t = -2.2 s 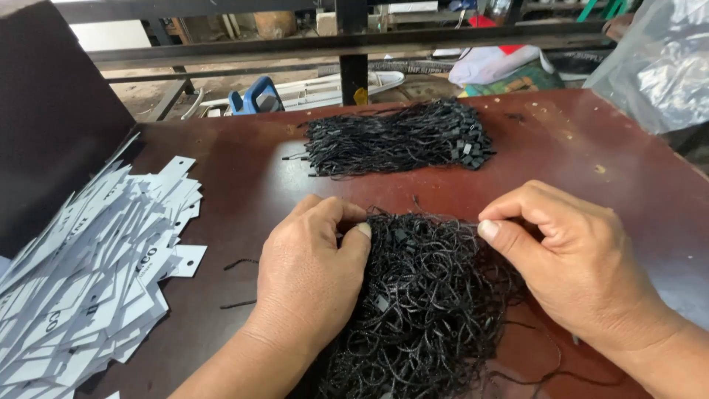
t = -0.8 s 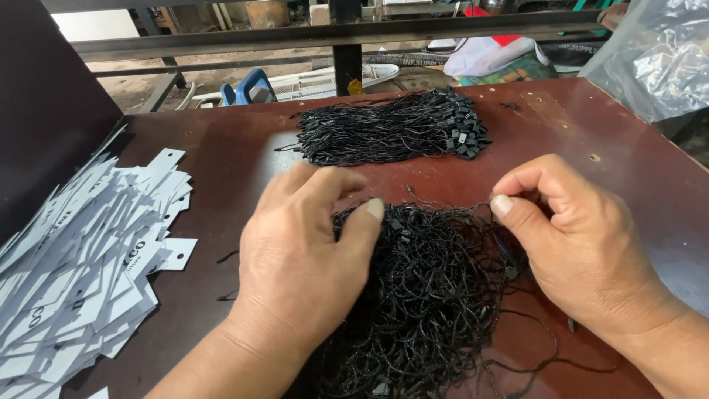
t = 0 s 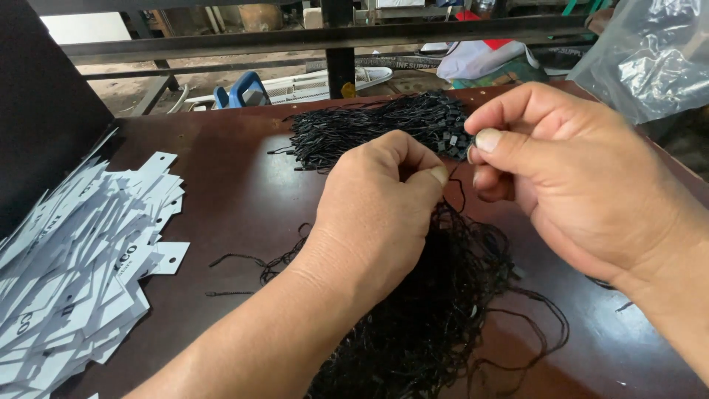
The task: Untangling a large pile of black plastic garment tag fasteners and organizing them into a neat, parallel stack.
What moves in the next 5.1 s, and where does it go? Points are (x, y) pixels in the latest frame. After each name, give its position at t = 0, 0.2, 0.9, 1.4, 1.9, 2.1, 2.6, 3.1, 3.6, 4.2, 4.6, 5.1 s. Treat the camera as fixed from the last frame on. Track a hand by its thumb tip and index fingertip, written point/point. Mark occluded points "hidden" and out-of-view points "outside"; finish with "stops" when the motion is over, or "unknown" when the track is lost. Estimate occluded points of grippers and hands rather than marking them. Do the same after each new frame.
black string tag fastener: (459, 164) (466, 149) (459, 152) (453, 192) (444, 139) (425, 170) (433, 153) (383, 180) (378, 185) (388, 129) (386, 106) (384, 113)
left hand: (433, 173)/(437, 192) (471, 156)/(471, 162) (451, 167)/(438, 183) (364, 218)/(366, 223) (400, 159)/(399, 165) (422, 156)/(407, 171) (332, 73)/(332, 97) (283, 186)/(275, 203) (275, 191)/(270, 209) (296, 131)/(296, 149) (304, 119)/(304, 129) (307, 122)/(307, 132)
right hand: (482, 139)/(478, 131) (480, 137)/(470, 118) (473, 150)/(458, 143) (465, 187)/(460, 191) (494, 127)/(477, 135) (485, 164)/(469, 173) (484, 177)/(470, 189) (491, 172)/(477, 184) (481, 176)/(479, 189) (486, 127)/(480, 131) (470, 95)/(465, 96) (467, 104)/(461, 102)

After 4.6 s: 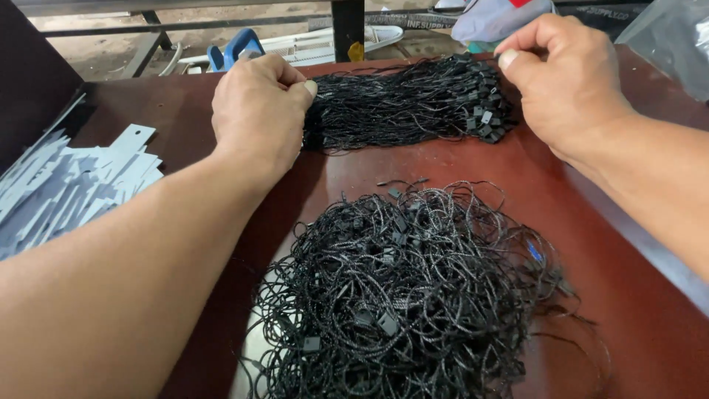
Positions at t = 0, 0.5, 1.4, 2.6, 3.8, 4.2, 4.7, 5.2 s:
black string tag fastener: hidden hidden hidden hidden (491, 201) (490, 183) (487, 204) (493, 209)
left hand: (305, 85)/(305, 98) (308, 89)/(308, 102) (331, 106)/(340, 120) (419, 243)/(399, 238) (501, 217)/(501, 210) (473, 167)/(463, 190) (482, 205)/(467, 182) (491, 211)/(494, 181)
right hand: (509, 58)/(503, 59) (503, 70)/(497, 67) (489, 243)/(465, 214) (522, 233)/(502, 230) (496, 195)/(508, 174) (519, 201)/(498, 194) (479, 217)/(464, 194) (500, 202)/(493, 199)

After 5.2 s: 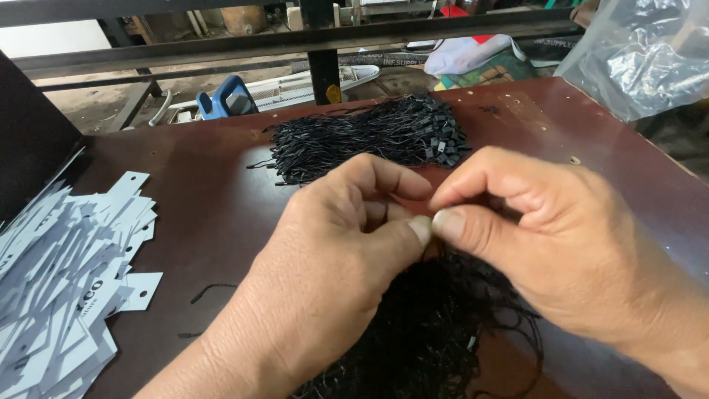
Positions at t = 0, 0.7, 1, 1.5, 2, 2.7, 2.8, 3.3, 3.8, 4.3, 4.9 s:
black string tag fastener: (433, 225) (459, 190) (458, 199) (445, 197) (496, 26) (396, 180) (395, 171) (415, 218) (433, 209) (453, 200) (371, 180)
tangled pile of black fasteners: (410, 330) (410, 330) (410, 330) (410, 330) (410, 330) (356, 309) (350, 308) (354, 315) (362, 307) stops
left hand: (427, 226)/(433, 203) (410, 204)/(435, 206) (438, 197)/(380, 120) (469, 228)/(477, 239) (439, 159)/(430, 198) (311, 152)/(320, 128) (284, 142)/(300, 119) (332, 243)/(296, 272) (268, 156)/(267, 157) (433, 199)/(438, 207) (261, 188)/(248, 217)
right hand: (439, 219)/(435, 217) (489, 131)/(470, 124) (457, 163)/(441, 139) (423, 161)/(426, 161) (492, 80)/(484, 69) (452, 203)/(454, 212) (458, 194)/(458, 202) (464, 203)/(462, 213) (469, 204)/(465, 214) (474, 197)/(469, 195) (482, 175)/(476, 179)

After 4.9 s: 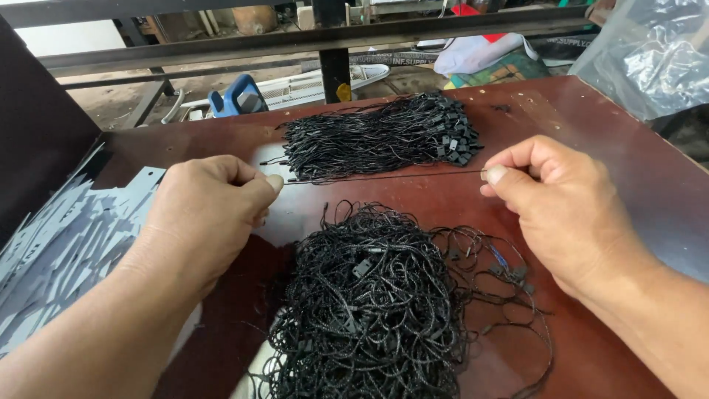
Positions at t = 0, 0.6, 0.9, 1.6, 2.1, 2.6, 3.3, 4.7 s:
black string tag fastener: (383, 176) (377, 114) (375, 117) hidden hidden hidden hidden hidden
black string tag fastener: hidden hidden hidden hidden hidden hidden (453, 177) (407, 202)
left hand: (275, 183)/(263, 211) (284, 128)/(287, 137) (283, 132)/(291, 139) (302, 149)/(307, 147) (295, 199)/(312, 198) (426, 266)/(403, 247) (498, 247)/(471, 160) (306, 204)/(302, 241)
right hand: (494, 172)/(488, 177) (461, 102)/(461, 103) (457, 101)/(458, 104) (471, 179)/(461, 175) (456, 267)/(431, 244) (451, 248)/(449, 252) (470, 178)/(450, 157) (509, 202)/(500, 190)

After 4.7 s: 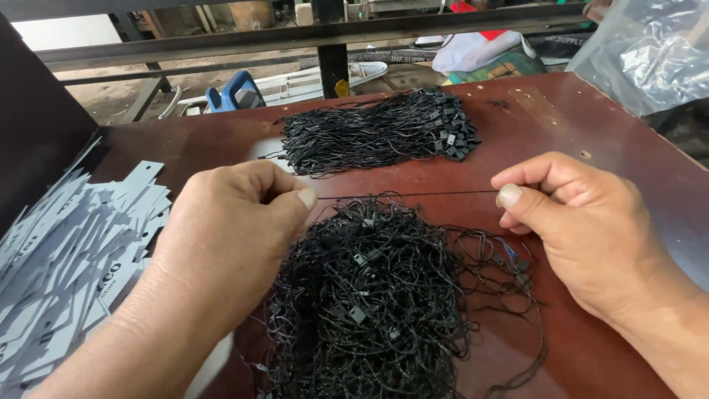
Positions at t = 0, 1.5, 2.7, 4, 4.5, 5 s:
black string tag fastener: (405, 195) (379, 106) hidden hidden hidden hidden
black string tag fastener: hidden hidden hidden (482, 189) (450, 201) (439, 219)
left hand: (304, 196)/(300, 232) (299, 123)/(297, 127) (374, 229)/(365, 230) (461, 198)/(449, 205) (400, 229)/(397, 243) (384, 180)/(387, 182)
right hand: (507, 195)/(498, 184) (450, 88)/(459, 90) (457, 246)/(464, 254) (499, 177)/(500, 171) (497, 176)/(501, 172) (496, 199)/(481, 197)

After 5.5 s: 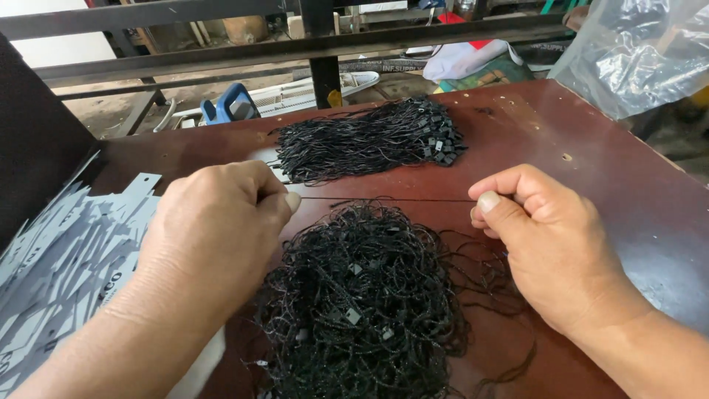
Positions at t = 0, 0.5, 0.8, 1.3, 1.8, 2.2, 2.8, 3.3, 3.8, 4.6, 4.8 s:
black string tag fastener: (385, 199) (386, 208) (376, 188) (376, 123) (368, 130) hidden hidden hidden hidden hidden hidden
black string tag fastener: hidden hidden hidden hidden hidden hidden hidden hidden (472, 266) (471, 247) (472, 256)
left hand: (288, 199)/(281, 223) (286, 222)/(270, 250) (270, 211)/(272, 223) (291, 139)/(282, 154) (283, 146)/(290, 151) (276, 147)/(285, 150) (369, 246)/(362, 245) (355, 246)/(357, 247) stops
right hand: (489, 201)/(472, 198) (489, 193)/(484, 199) (490, 168)/(482, 171) (458, 103)/(461, 104) (445, 115)/(446, 115) (469, 108)/(465, 103) (450, 273)/(434, 250) (455, 266)/(454, 272) (494, 254)/(467, 263) (482, 253)/(467, 236) (482, 246)/(463, 239)

